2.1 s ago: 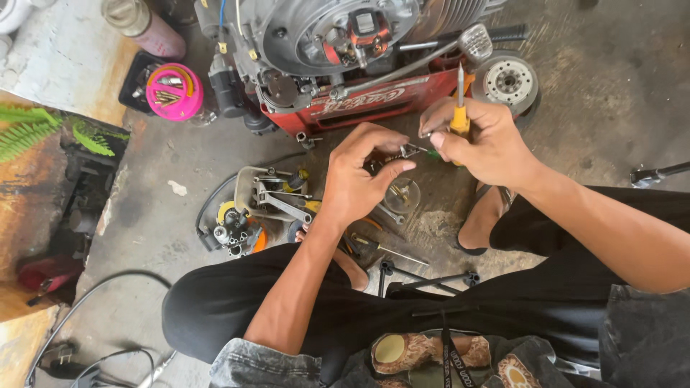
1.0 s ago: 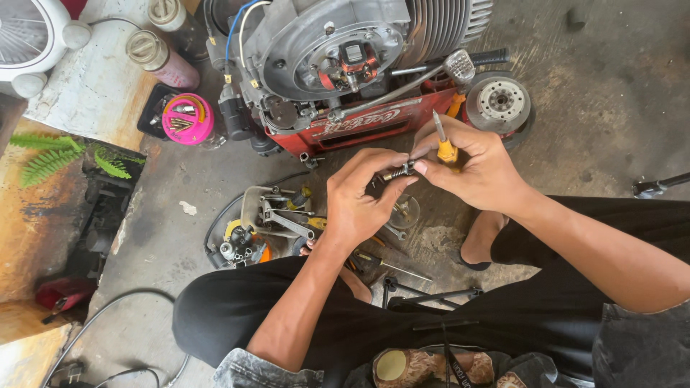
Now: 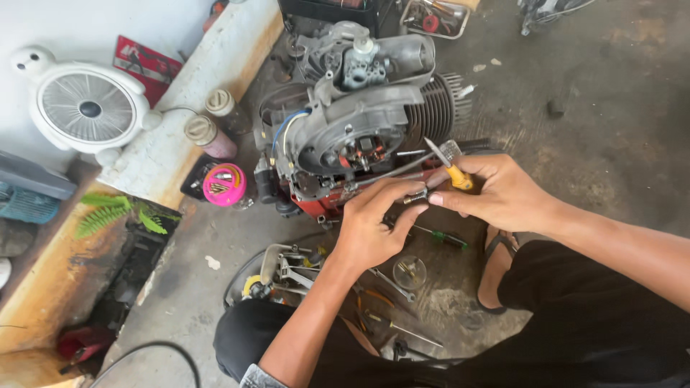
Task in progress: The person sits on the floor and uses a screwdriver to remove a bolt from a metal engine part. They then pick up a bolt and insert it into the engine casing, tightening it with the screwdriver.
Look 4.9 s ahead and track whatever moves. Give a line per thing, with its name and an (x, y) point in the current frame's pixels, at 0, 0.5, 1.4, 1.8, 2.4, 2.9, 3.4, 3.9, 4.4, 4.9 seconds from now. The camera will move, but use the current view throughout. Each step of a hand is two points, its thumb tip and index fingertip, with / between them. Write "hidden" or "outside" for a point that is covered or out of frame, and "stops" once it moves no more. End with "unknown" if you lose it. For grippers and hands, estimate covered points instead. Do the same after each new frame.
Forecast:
yellow-handled screwdriver: (455, 172) (458, 47) (425, 52) (418, 60) (416, 63) (420, 57) (416, 63) stops
small metal bolt with spring: (416, 196) (421, 53) hidden hidden hidden hidden hidden hidden hidden (395, 63)
left hand: (423, 200)/(426, 180) (421, 59)/(427, 37) (387, 32)/(405, 35) (390, 61)/(405, 49) (382, 62)/(396, 66) (382, 62)/(397, 64) (384, 65)/(393, 68) stops
right hand: (436, 198)/(429, 184) (437, 67)/(429, 48) (416, 56)/(418, 50) (414, 60)/(415, 56) (410, 70)/(413, 63) (414, 62)/(414, 58) (410, 68)/(414, 63) (409, 69)/(413, 67) (408, 66)/(413, 68) (407, 61)/(409, 62)

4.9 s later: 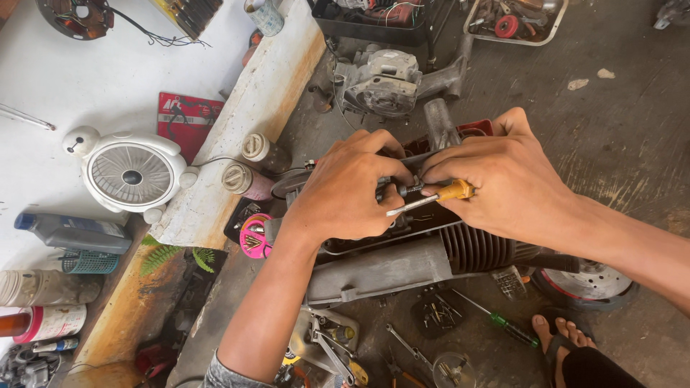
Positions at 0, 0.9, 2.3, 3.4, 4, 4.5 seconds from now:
yellow-handled screwdriver: (445, 193) (430, 202) (500, 171) stops
left hand: (391, 193)/(408, 192) (390, 190)/(416, 186) stops
right hand: (428, 185)/(431, 188) (426, 199)/(422, 186) (517, 185)/(507, 159) (521, 166)/(528, 145) (524, 170)/(528, 149) (515, 180)/(510, 152)

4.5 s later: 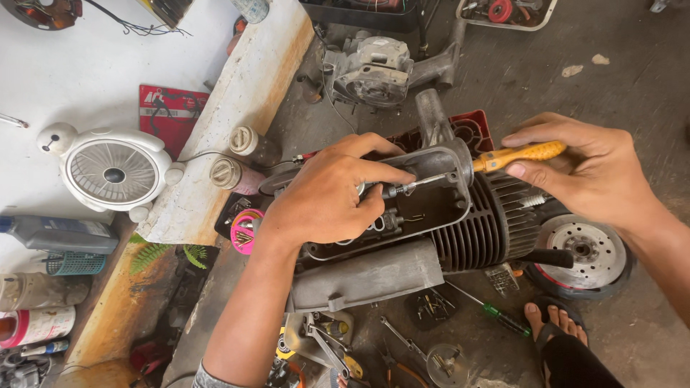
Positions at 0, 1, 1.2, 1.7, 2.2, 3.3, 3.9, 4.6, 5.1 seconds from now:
left hand: (377, 188)/(413, 181) (374, 190)/(401, 184) (373, 191)/(402, 183) (373, 192)/(415, 175) (375, 190)/(411, 181) (371, 190)/(395, 186) (368, 191)/(398, 185) (367, 190)/(395, 185) (373, 191)/(392, 188)

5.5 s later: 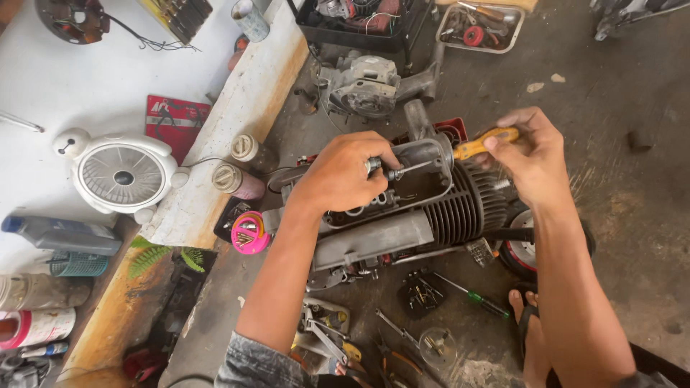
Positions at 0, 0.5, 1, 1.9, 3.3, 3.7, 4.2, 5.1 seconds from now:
left hand: (376, 171)/(391, 171) (378, 168)/(396, 166) (377, 167)/(396, 164) (397, 148)/(398, 160) (388, 163)/(409, 165) (381, 164)/(408, 164) stops
right hand: (487, 139)/(502, 125) (496, 125)/(519, 115) (494, 128)/(517, 120) (500, 128)/(519, 122) (501, 130)/(514, 126) (499, 131)/(514, 126) stops

